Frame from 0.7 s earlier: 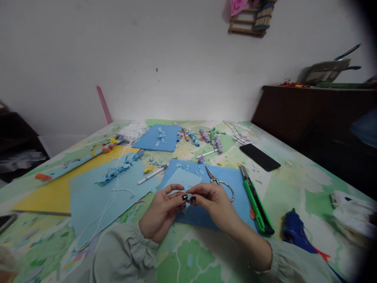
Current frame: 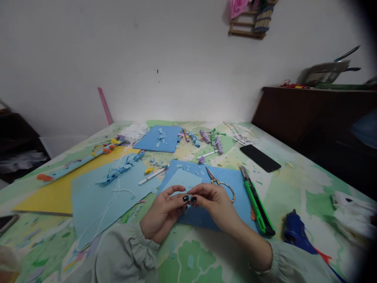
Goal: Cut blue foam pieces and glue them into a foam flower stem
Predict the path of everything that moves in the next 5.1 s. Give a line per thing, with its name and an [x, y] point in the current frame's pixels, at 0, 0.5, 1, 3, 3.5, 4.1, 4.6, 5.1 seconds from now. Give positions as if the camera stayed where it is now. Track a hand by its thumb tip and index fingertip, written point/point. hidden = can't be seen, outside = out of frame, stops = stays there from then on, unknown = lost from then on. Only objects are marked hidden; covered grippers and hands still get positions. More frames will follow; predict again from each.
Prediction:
light blue foam square: [183, 182] [183, 182] [183, 182] [183, 182] [190, 173] [191, 184] [186, 186] [185, 188]
right hand: [190, 198]/[188, 195] [192, 196]/[188, 197] [190, 196]/[189, 195] [192, 189]/[195, 175] [206, 170]/[200, 166] [203, 189]/[193, 186] [201, 197]/[197, 199] [200, 194]/[198, 196]

